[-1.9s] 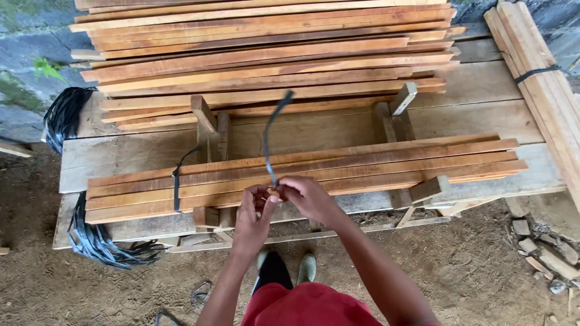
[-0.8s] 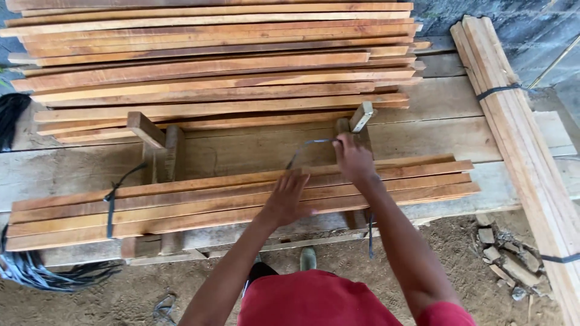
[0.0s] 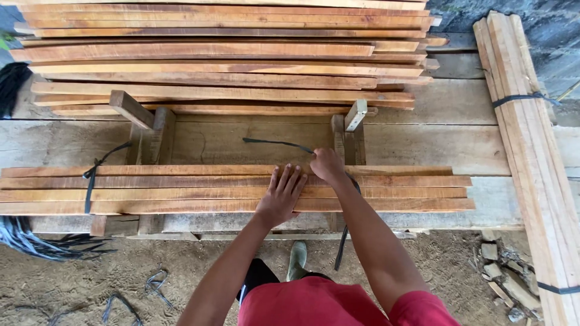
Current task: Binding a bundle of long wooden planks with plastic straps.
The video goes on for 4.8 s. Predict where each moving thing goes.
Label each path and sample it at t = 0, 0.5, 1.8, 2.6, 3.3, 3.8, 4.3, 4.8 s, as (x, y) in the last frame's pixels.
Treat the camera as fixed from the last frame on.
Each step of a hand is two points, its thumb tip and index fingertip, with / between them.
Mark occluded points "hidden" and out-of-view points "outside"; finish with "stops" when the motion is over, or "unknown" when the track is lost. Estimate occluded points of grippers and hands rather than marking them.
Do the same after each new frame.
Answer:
black plastic strap: (313, 152) (316, 149) (351, 213) (348, 206) (337, 156) (332, 173) (335, 176) (332, 189)
left hand: (293, 214)/(305, 175) (296, 230)/(308, 230) (320, 236)/(327, 226) (330, 242)/(338, 236) (337, 194)/(337, 191) (335, 158)/(334, 161) (341, 169)/(336, 171) (335, 172)/(336, 177)
right hand: (314, 157)/(315, 161) (319, 156)/(320, 151) (331, 161)/(326, 158) (351, 187)/(344, 188) (342, 147)/(337, 146) (345, 162)/(337, 160) (348, 166)/(344, 173) (347, 165)/(348, 175)

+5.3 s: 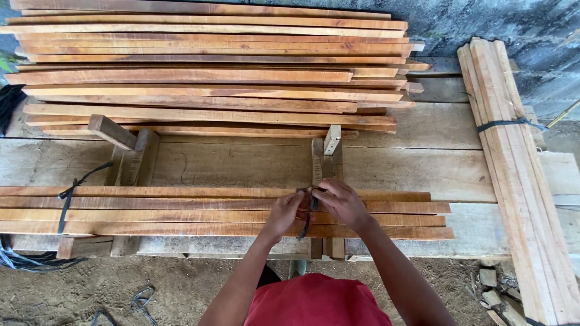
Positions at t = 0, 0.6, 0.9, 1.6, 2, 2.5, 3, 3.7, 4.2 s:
left hand: (308, 192)/(314, 198) (282, 185)/(284, 187) (274, 183)/(278, 185) (293, 188)/(294, 194) (299, 189)/(299, 195) (301, 182)/(305, 193) (303, 196)/(309, 200) (310, 207)/(312, 206) (310, 204)/(311, 209)
right hand: (321, 195)/(311, 190) (327, 190)/(322, 186) (327, 184)/(320, 180) (307, 160)/(309, 167) (310, 156)/(309, 160) (315, 145)/(311, 155) (302, 149)/(300, 163) (286, 159)/(292, 173) (287, 159)/(292, 168)

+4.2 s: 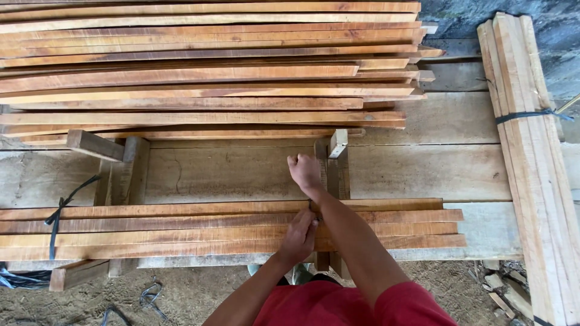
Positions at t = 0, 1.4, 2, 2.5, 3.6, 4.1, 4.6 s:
left hand: (318, 218)/(319, 224) (316, 221)/(318, 219) (314, 218)/(317, 217) (313, 214)/(315, 218) (299, 168)/(305, 175) (305, 186)/(300, 187) (308, 179)/(312, 191)
right hand: (290, 160)/(296, 169) (286, 162)/(291, 174) (284, 167)/(290, 178) (318, 143)/(316, 155) (326, 209)/(311, 196) (323, 206)/(310, 194) (326, 203)/(313, 192)

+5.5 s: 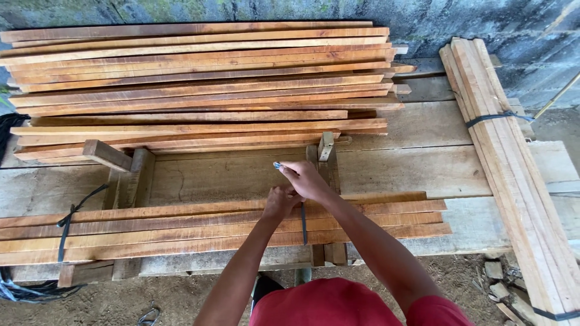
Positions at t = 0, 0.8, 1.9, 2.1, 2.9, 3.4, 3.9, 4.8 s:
left hand: (303, 196)/(299, 193) (301, 194)/(300, 192) (296, 198)/(285, 195) (298, 197)/(293, 193) (300, 198)/(296, 201) (299, 200)/(294, 202) (300, 202)/(293, 207) (302, 200)/(296, 207)
right hand: (283, 170)/(278, 164) (304, 197)/(299, 185) (303, 198)/(303, 194) (305, 198)/(307, 201) (307, 197)/(304, 197) (302, 190)/(302, 190) (301, 189)/(303, 191) (297, 169)/(296, 180)

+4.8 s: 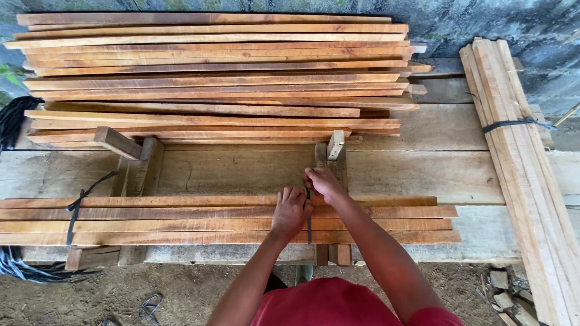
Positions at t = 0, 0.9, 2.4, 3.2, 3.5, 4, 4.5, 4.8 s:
bundle of reddish-brown wooden planks: (217, 220) (217, 220) (210, 222) (212, 219) (214, 217) (209, 200) (208, 190) (206, 186)
black plastic strap: (309, 213) (310, 217) (302, 220) (302, 220) (302, 220) (309, 203) (303, 189) (304, 190)
left hand: (309, 200)/(303, 206) (311, 205)/(301, 209) (207, 220)/(210, 197) (161, 234)/(171, 215) (163, 241)/(177, 211) (151, 223)/(173, 185) (160, 205)/(161, 171) (185, 202)/(179, 170)
right hand: (306, 168)/(304, 179) (304, 174)/(309, 175) (212, 219)/(218, 199) (271, 238)/(254, 217) (274, 242)/(253, 215) (273, 222)/(268, 188) (252, 208)/(257, 172) (225, 207)/(233, 170)

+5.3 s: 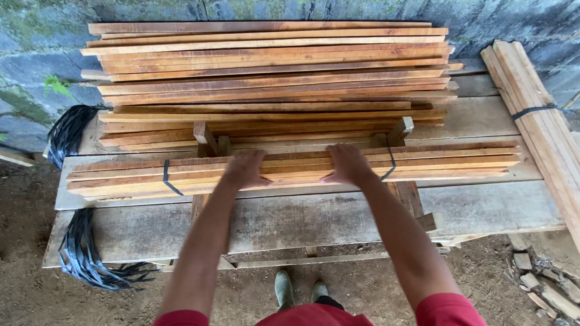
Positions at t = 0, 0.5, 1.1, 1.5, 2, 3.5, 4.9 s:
left hand: (268, 184)/(265, 153) (250, 185)/(240, 161) (249, 188)/(239, 160) (333, 184)/(322, 157) (357, 182)/(351, 153) (360, 181)/(356, 152) (263, 185)/(246, 160)
right hand: (324, 183)/(326, 148) (340, 181)/(346, 152) (341, 183)/(346, 153) (355, 183)/(350, 155) (442, 179)/(440, 148) (385, 183)/(390, 148) (332, 180)/(341, 153)

